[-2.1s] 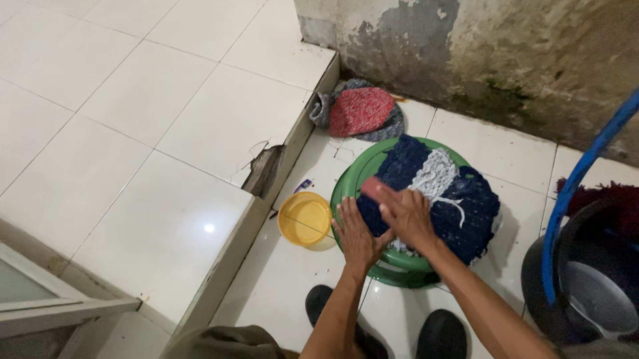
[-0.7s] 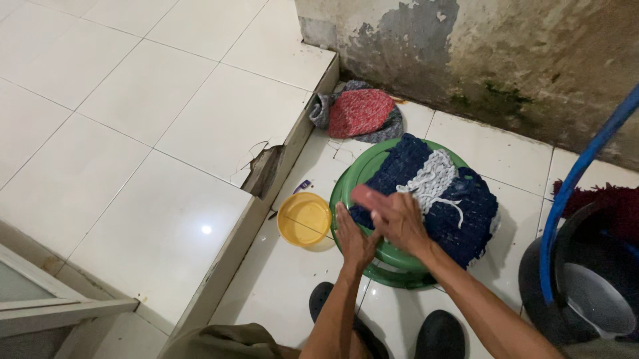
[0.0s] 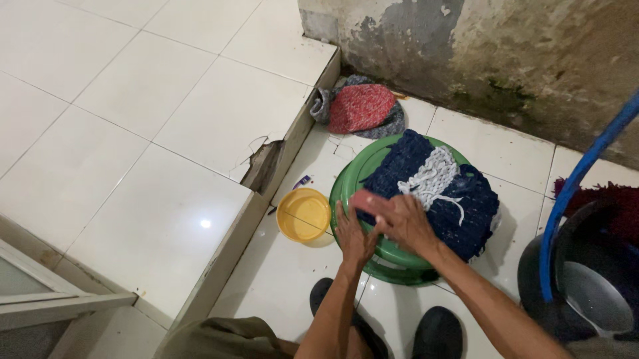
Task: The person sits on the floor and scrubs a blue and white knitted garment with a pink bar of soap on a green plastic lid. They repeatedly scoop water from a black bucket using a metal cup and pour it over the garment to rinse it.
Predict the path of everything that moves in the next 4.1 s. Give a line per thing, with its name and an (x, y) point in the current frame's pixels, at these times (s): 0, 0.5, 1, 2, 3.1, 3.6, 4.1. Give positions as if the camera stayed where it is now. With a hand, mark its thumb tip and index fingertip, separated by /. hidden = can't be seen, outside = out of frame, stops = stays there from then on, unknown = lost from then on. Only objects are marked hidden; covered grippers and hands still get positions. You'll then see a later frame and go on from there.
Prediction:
pink soap bar: (368, 203) (382, 203) (384, 201) (375, 194) (399, 174) (383, 180) (397, 159)
left hand: (384, 223)/(349, 200) (366, 217)/(349, 198) (366, 215)/(351, 197) (367, 215)/(349, 198) (349, 212)/(340, 206) (386, 212)/(369, 184) (390, 214)/(376, 182)
right hand: (379, 221)/(370, 199) (392, 221)/(383, 199) (394, 219)/(386, 195) (380, 213)/(374, 191) (399, 193)/(400, 172) (389, 199)/(381, 178) (400, 177)/(399, 158)

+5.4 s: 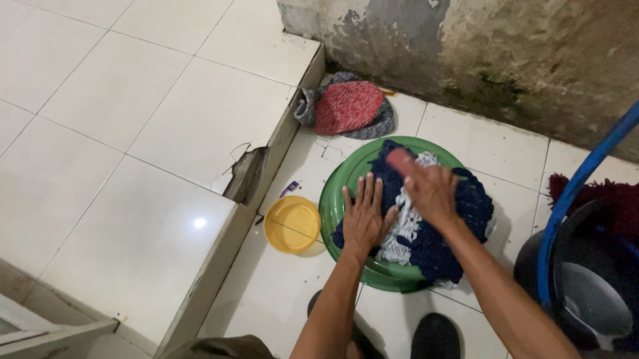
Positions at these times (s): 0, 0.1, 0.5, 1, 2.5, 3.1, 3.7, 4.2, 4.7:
pink soap bar: (402, 163) (417, 154) (426, 177) (427, 178) (419, 192) (431, 181) (435, 182) (424, 191) (414, 208)
left hand: (394, 208)/(377, 180) (396, 208)/(379, 180) (391, 212)/(404, 192) (406, 215)/(403, 197) (414, 222)/(397, 186) (418, 226)/(394, 186) (422, 238)/(394, 201) (416, 238)/(385, 205) (414, 246)/(380, 211)
right hand: (408, 182)/(408, 160) (419, 173)/(421, 150) (430, 196)/(432, 171) (432, 199)/(433, 175) (424, 214)/(424, 190) (435, 203)/(437, 179) (435, 202)/(439, 179) (426, 212)/(428, 188) (421, 231)/(419, 205)

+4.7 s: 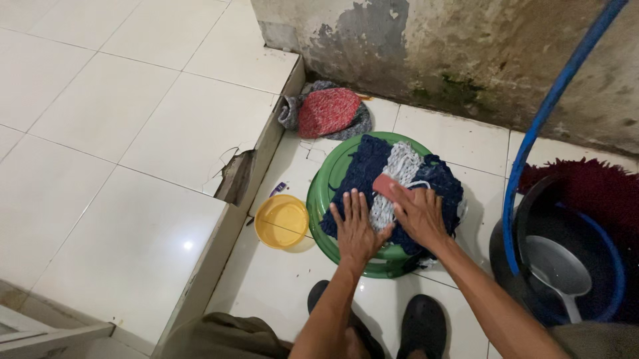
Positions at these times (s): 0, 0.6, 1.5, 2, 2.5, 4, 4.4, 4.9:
pink soap bar: (389, 188) (387, 194) (379, 222) (379, 216) (381, 208) (407, 150) (410, 144) (401, 158)
left hand: (392, 224)/(359, 194) (397, 240)/(356, 196) (385, 247)/(347, 197) (385, 247)/(347, 196) (387, 243)/(349, 195) (394, 210)/(381, 181) (393, 210)/(380, 181) (394, 211)/(373, 181)
right hand: (397, 209)/(393, 186) (394, 213)/(391, 190) (393, 239)/(383, 218) (393, 233)/(384, 212) (392, 225)/(386, 204) (409, 167)/(413, 147) (413, 162)/(415, 142) (405, 177)/(406, 157)

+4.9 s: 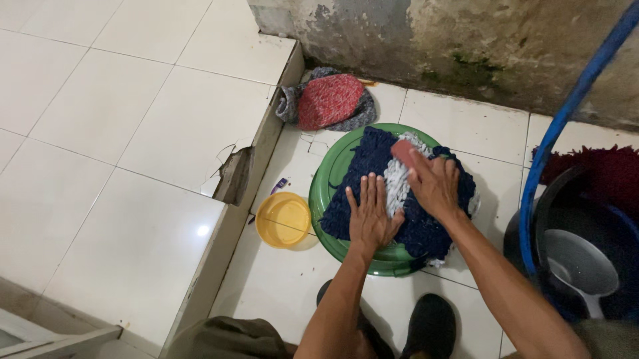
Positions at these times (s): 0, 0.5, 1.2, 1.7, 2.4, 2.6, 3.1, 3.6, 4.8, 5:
pink soap bar: (406, 154) (403, 173) (399, 183) (386, 201) (419, 174) (420, 173) (410, 170) (382, 163) (408, 147) (392, 166)
left hand: (400, 210)/(377, 178) (404, 210)/(378, 178) (398, 228)/(348, 193) (389, 241)/(343, 197) (369, 205)/(335, 187) (365, 197)/(329, 180) (343, 184)/(330, 179) (321, 172)/(311, 173) (397, 222)/(368, 183) (397, 220)/(369, 183)
right hand: (411, 174)/(412, 152) (411, 195)/(409, 172) (403, 203)/(404, 179) (395, 223)/(391, 198) (417, 196)/(434, 172) (416, 193)/(434, 171) (403, 192)/(422, 168) (377, 185)/(394, 158) (407, 163)/(416, 139) (396, 185)/(397, 161)

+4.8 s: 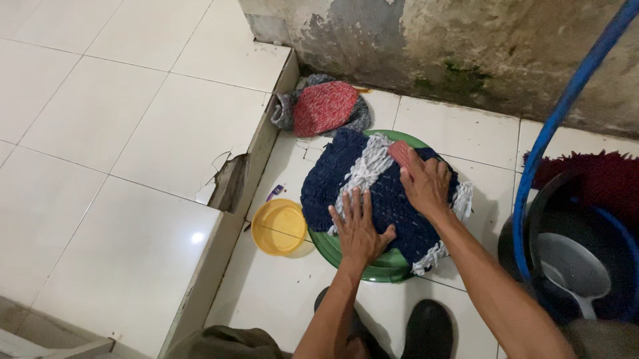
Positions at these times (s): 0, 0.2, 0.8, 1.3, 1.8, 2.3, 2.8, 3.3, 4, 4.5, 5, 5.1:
pink soap bar: (402, 155) (387, 174) (403, 168) (392, 177) (393, 182) (387, 190) (385, 195) (374, 209) (369, 229) (374, 215) (391, 197) (401, 184)
left hand: (394, 230)/(364, 191) (393, 228)/(365, 191) (393, 228)/(366, 190) (391, 227)/(365, 191) (394, 228)/(363, 192) (389, 229)/(359, 198) (388, 235)/(348, 205) (387, 242)/(341, 209) (386, 245)/(342, 208) (386, 242)/(353, 211) (382, 234)/(361, 209) (383, 223)/(381, 192)
right hand: (402, 171)/(410, 147) (392, 193)/(392, 169) (405, 186)/(409, 163) (394, 196)/(396, 172) (396, 200)/(397, 178) (390, 210)/(390, 186) (389, 214)/(387, 192) (380, 227)/(376, 204) (379, 247)/(372, 225) (382, 233)/(379, 211) (395, 217)/(394, 195) (402, 204)/(406, 181)

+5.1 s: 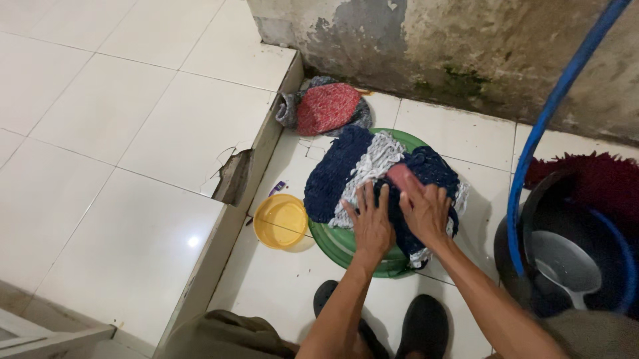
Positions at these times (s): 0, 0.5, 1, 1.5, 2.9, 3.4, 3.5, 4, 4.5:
pink soap bar: (402, 177) (414, 157) (402, 154) (399, 155) (399, 156) (393, 169) (395, 167) (391, 173) (380, 193)
left hand: (384, 215)/(383, 185) (393, 208)/(380, 183) (378, 209)/(375, 187) (373, 206)/(380, 187) (382, 211)/(379, 186) (381, 209)/(368, 190) (383, 211)/(369, 191) (393, 227)/(360, 191) (392, 226)/(353, 194)
right hand: (403, 197)/(407, 175) (411, 175)/(419, 154) (400, 171)/(407, 150) (399, 172)/(403, 151) (400, 174)/(402, 154) (394, 188)/(395, 166) (395, 185)/(397, 164) (393, 191)/(393, 170) (384, 211)/(382, 190)

